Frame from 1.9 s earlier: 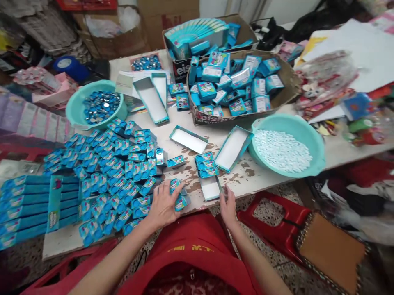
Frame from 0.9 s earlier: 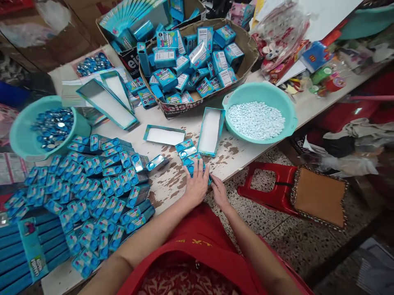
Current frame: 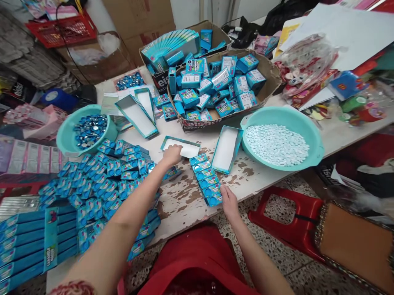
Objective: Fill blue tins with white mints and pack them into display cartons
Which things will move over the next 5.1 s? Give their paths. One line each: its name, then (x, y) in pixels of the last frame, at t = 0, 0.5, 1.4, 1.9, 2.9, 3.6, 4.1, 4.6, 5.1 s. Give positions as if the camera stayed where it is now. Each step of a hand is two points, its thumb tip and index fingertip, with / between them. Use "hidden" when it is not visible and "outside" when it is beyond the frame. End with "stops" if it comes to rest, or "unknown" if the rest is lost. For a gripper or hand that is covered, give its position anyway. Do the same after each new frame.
blue display carton: (181, 147) (168, 164) (175, 219) (177, 216) (182, 207) (186, 211) (182, 207) (185, 212) (182, 208)
bunch of blue mint tins: hidden hidden hidden (142, 193) (142, 194) (176, 196) (173, 190) stops
left hand: (182, 159)/(184, 150) (159, 175)/(162, 176) (153, 186)/(132, 184) (155, 190)/(140, 186) (150, 204)/(133, 182) (181, 213)/(185, 184) (183, 212)/(188, 206) (185, 204)/(195, 194) (163, 177)/(152, 168)
right hand: (221, 187)/(217, 183) (195, 181)/(202, 164) (162, 190)/(160, 184) (185, 212)/(186, 199) (197, 214)/(194, 205) (199, 212)/(195, 204) (197, 211)/(194, 198) (198, 212)/(193, 201) (189, 210)/(192, 194)

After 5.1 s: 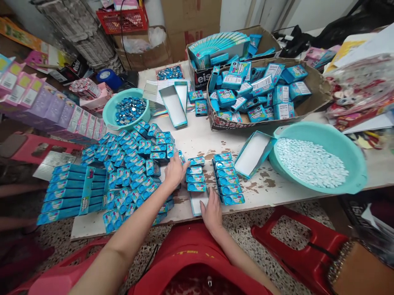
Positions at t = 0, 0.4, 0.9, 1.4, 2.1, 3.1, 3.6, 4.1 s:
bunch of blue mint tins: hidden (196, 159) (191, 155) (192, 150) (188, 152) (185, 144) (203, 195) (201, 196)
left hand: (189, 163)/(180, 153) (195, 156)/(197, 148) (201, 149)/(194, 143) (191, 155)/(185, 141) (180, 158)/(183, 151) (188, 153)/(182, 132) (202, 204)/(200, 181) (199, 201)/(204, 187)
right hand: (204, 201)/(210, 187) (204, 194)/(203, 176) (203, 193)/(203, 176) (202, 161)/(200, 148) (197, 154)/(189, 146) (206, 197)/(207, 184) (208, 192)/(205, 184) (206, 206)/(207, 189)

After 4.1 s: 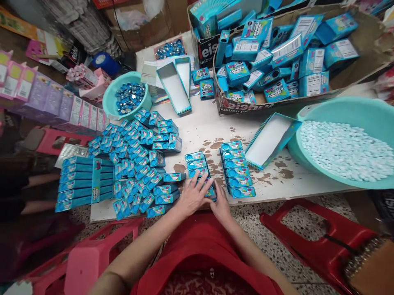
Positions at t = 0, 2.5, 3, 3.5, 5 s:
blue display carton: (201, 184) (227, 169) stops
blue display carton: (174, 88) (174, 88) (176, 112) (152, 154) (192, 176)
blue display carton: hidden hidden (165, 107) (210, 169) (129, 184)
blue display carton: hidden hidden (187, 115) (240, 154) (199, 118)
bunch of blue mint tins: (205, 188) (253, 187) stops
left hand: (203, 193)/(209, 178) (180, 109)/(169, 106) (166, 123)/(167, 124) (161, 160)/(163, 159) (115, 176)/(112, 179)
right hand: (212, 196)/(213, 179) (286, 174)/(298, 160) (205, 185)/(215, 161) (207, 182)/(209, 159) (188, 128)/(195, 124)

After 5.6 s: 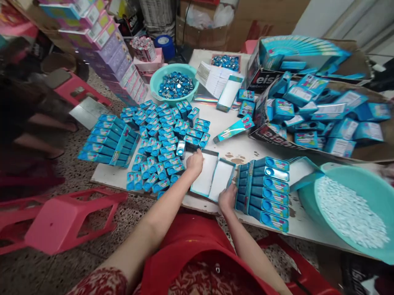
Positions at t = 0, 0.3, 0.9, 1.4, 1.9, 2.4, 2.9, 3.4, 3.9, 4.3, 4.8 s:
blue display carton: (204, 172) (201, 172) (201, 172) (203, 176) (193, 189) (195, 182) stops
bunch of blue mint tins: hidden (176, 189) (179, 192) (179, 190) (198, 173) (202, 164) stops
bunch of blue mint tins: hidden hidden hidden hidden hidden hidden (162, 190) (158, 191) (174, 191) (176, 189) (178, 188)
left hand: (201, 157)/(199, 153) (170, 180)/(169, 169) (176, 206)/(186, 185) (174, 203)/(190, 187) (197, 181)/(207, 162) (168, 166)/(170, 150) (148, 194)/(145, 184) (156, 194)/(151, 180) (165, 206)/(173, 192) (176, 202)/(182, 180) (174, 198)/(186, 182)
right hand: (226, 188)/(230, 181) (209, 199)/(216, 186) (191, 196)/(187, 179) (213, 189)/(214, 186) (203, 196)/(202, 195) (194, 195)/(200, 188) (163, 193)/(166, 182) (178, 180)/(174, 169) (179, 180)/(176, 180) (175, 187)/(182, 173) (202, 196)/(206, 190)

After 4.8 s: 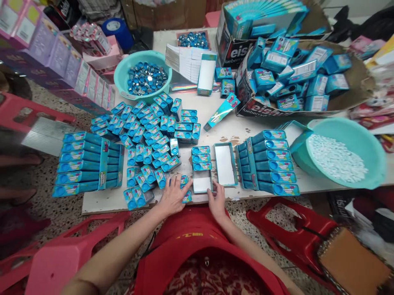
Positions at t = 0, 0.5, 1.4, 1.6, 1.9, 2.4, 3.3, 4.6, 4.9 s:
blue display carton: (225, 164) (225, 164) (225, 164) (225, 164) (225, 164) (225, 164) (226, 164) (227, 172) (227, 174)
bunch of blue mint tins: (184, 188) (203, 179) stops
bunch of blue mint tins: hidden hidden (136, 199) (139, 198) (136, 197) (151, 213) (180, 186) (239, 153) (238, 152)
left hand: (184, 200)/(192, 180) (203, 189)/(212, 170) (203, 184)/(201, 166) (138, 194)/(130, 182) (145, 199)/(122, 191) (154, 214)/(140, 203) (184, 193)/(179, 174) (233, 165)/(240, 145) (236, 164)/(239, 143)
right hand: (211, 189)/(212, 181) (213, 189)/(211, 182) (216, 189)/(216, 182) (206, 204)/(207, 196) (164, 199)/(168, 183) (177, 199)/(176, 186) (221, 190)/(223, 181) (223, 186)/(222, 189) (221, 186)/(220, 188)

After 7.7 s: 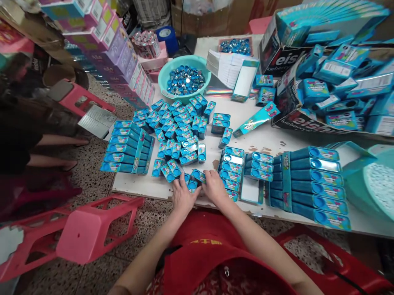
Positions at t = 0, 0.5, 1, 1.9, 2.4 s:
bunch of blue mint tins: (193, 180) (192, 183) (199, 183) (199, 184) (278, 190)
left hand: (198, 185)/(182, 172) (193, 178)/(181, 172) (189, 192)/(203, 177) (192, 194)/(208, 179) (272, 202)/(285, 175)
right hand: (205, 182)/(203, 175) (194, 202)/(201, 174) (200, 198)/(215, 177) (213, 220)/(213, 204) (265, 202)/(264, 194)

